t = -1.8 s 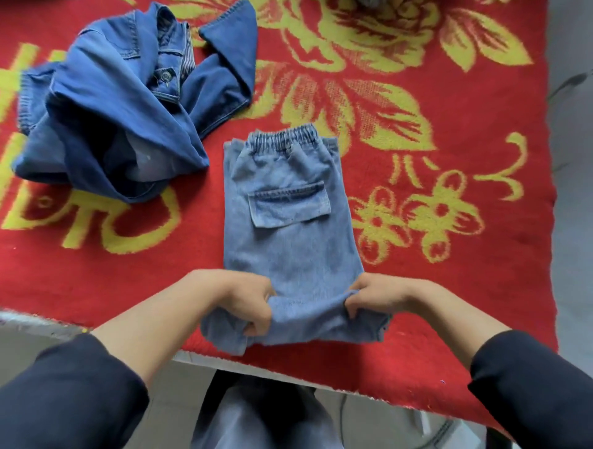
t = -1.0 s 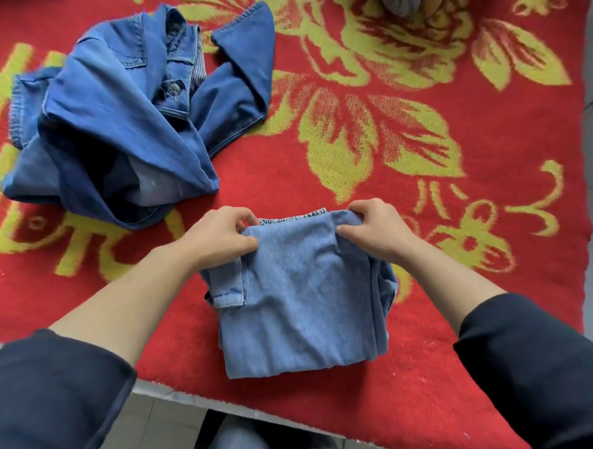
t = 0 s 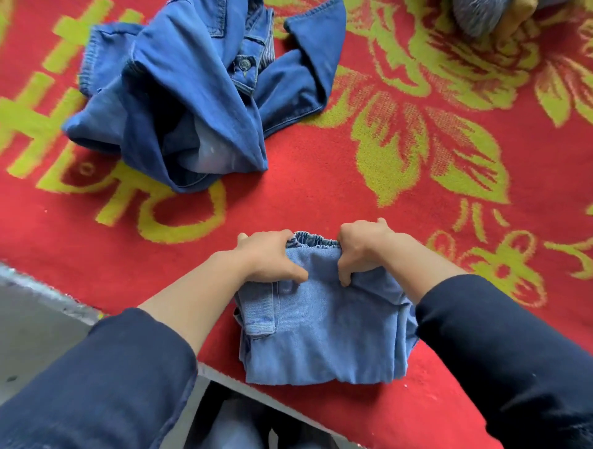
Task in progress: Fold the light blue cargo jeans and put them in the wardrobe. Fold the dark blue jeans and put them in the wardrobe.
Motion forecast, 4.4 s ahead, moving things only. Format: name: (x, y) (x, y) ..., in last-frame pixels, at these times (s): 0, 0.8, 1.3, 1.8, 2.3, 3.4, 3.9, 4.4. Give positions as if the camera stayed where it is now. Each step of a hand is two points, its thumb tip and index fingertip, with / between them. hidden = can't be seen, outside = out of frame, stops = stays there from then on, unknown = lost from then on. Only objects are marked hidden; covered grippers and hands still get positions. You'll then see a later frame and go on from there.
light blue cargo jeans: (322, 313) outside outside outside outside outside outside outside
left hand: (305, 274)/(288, 251) outside outside outside outside outside outside unknown
right hand: (343, 283)/(350, 262) outside outside outside outside outside outside unknown

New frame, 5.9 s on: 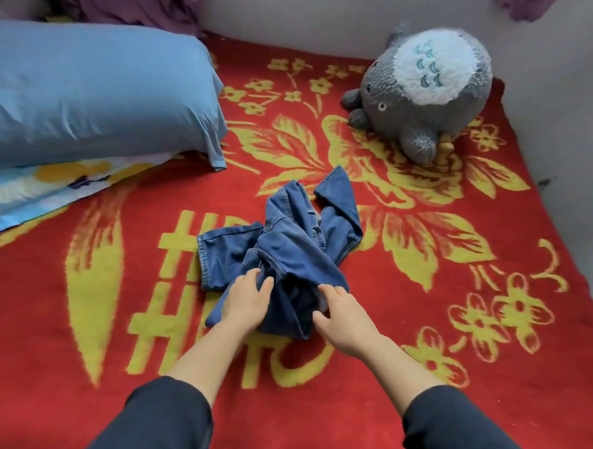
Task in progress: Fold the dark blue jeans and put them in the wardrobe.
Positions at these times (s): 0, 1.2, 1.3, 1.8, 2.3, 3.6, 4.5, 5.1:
dark blue jeans: (287, 255) (336, 281) (342, 282) (341, 294) (354, 329) outside outside (343, 271)
left hand: (269, 276)/(258, 268) (313, 286)/(307, 257) (310, 306)/(315, 295) (278, 340)/(276, 321) (200, 328)/(212, 304) unknown
right hand: (315, 308)/(320, 283) (415, 355)/(413, 345) (427, 354)/(412, 343) (380, 289)/(377, 334) (455, 353)/(448, 343) outside unknown

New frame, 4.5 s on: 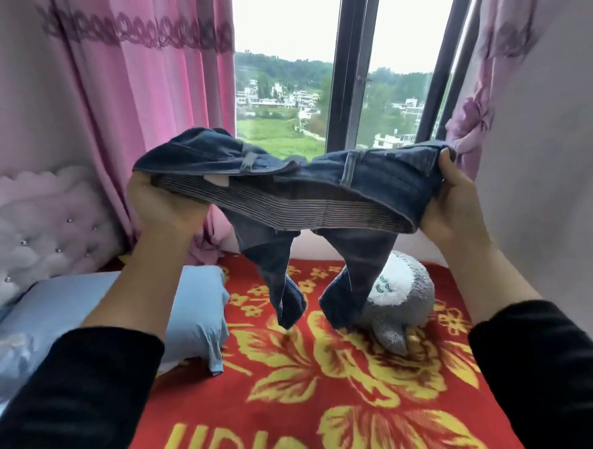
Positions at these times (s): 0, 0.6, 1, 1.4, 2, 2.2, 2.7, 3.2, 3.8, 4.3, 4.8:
dark blue jeans: (296, 208) outside outside outside outside outside outside outside outside outside outside
left hand: (169, 156)/(193, 139) outside outside outside outside outside outside outside outside outside outside
right hand: (440, 150)/(408, 150) outside outside outside outside outside outside outside (267, 447)/(268, 441) (282, 397)/(298, 395) (225, 379)/(230, 387)

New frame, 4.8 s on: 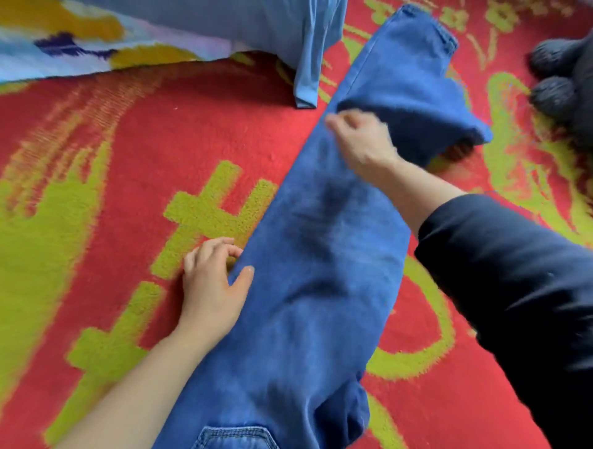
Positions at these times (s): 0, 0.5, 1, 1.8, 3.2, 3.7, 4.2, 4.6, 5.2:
dark blue jeans: (320, 268) (343, 216) (358, 190) (349, 210) (284, 359) outside hidden outside (348, 340)
left hand: (247, 264)/(239, 252) (321, 156)/(292, 116) (311, 152)/(295, 120) (310, 150)/(298, 118) outside outside unknown
right hand: (330, 117)/(334, 138) (424, 68)/(424, 63) (470, 29)/(492, 21) (416, 55)/(441, 53) outside outside outside outside (429, 243)/(425, 261)

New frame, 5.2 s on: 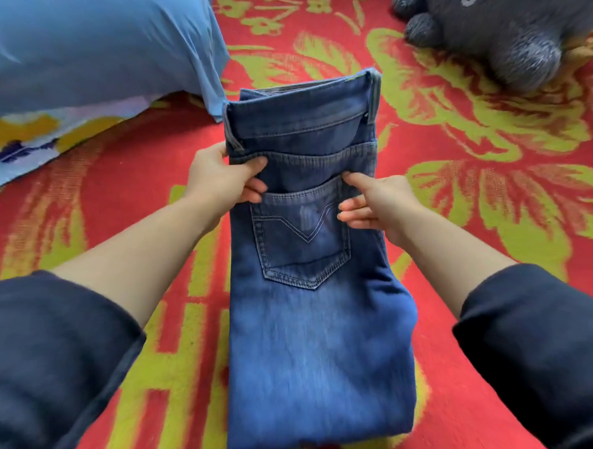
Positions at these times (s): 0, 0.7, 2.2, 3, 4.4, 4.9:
dark blue jeans: (313, 273) (315, 268) (388, 436) (366, 394) hidden hidden
left hand: (262, 155)/(256, 149) (317, 397)/(300, 340) (307, 385)/(311, 362) (328, 318)/(307, 273) unknown
right hand: (341, 174)/(346, 190) (356, 419)/(346, 355) (435, 352)/(440, 344) (360, 331)/(346, 265) unknown

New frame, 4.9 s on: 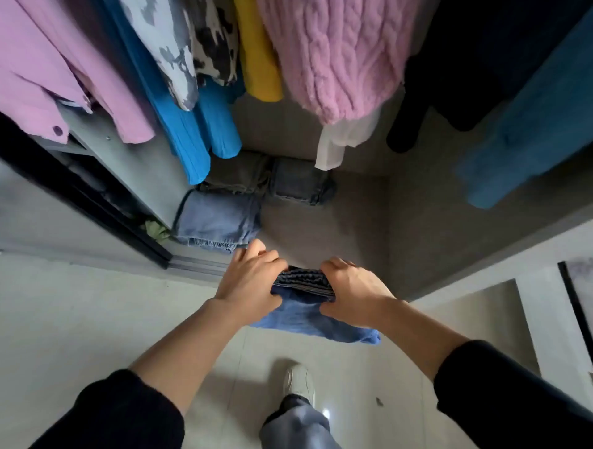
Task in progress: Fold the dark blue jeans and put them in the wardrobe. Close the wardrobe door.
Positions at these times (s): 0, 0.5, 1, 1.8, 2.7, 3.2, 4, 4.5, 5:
dark blue jeans: (304, 305) (283, 219) (288, 226) (245, 181) hidden hidden hidden hidden hidden
left hand: (276, 290)/(285, 271) (266, 222)/(270, 207) (263, 261)/(271, 249) (187, 212)/(194, 198) unknown
right hand: (323, 299)/(322, 277) (299, 226)/(298, 208) (295, 258)/(288, 240) (225, 215)/(225, 199) unknown

